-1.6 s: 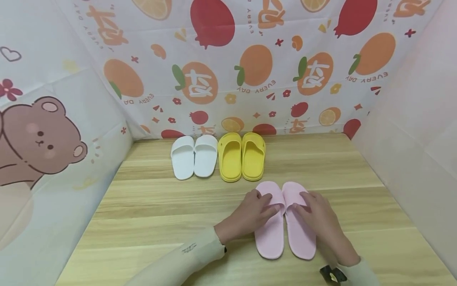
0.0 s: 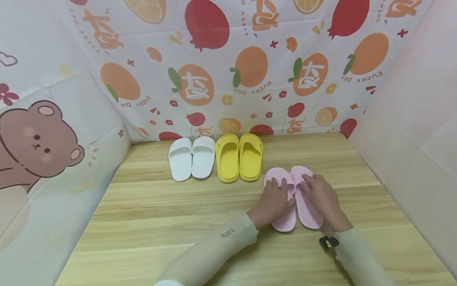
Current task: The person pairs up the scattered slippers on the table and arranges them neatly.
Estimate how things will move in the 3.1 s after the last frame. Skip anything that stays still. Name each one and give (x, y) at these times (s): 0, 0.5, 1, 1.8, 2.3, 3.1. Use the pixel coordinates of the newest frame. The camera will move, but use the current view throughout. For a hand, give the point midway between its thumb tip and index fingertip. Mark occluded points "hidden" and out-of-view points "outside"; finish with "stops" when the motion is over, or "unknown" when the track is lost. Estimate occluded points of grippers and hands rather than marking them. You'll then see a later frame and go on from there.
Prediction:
pink slipper: (281, 199) (281, 190) (280, 180) (278, 168) (277, 163) hidden
pink slipper: (307, 197) (305, 188) (303, 179) (301, 167) (299, 163) hidden
left hand: (278, 190) (276, 180) (275, 171) (273, 159) (270, 151) unknown
right hand: (292, 179) (292, 170) (290, 162) (286, 153) (285, 149) unknown

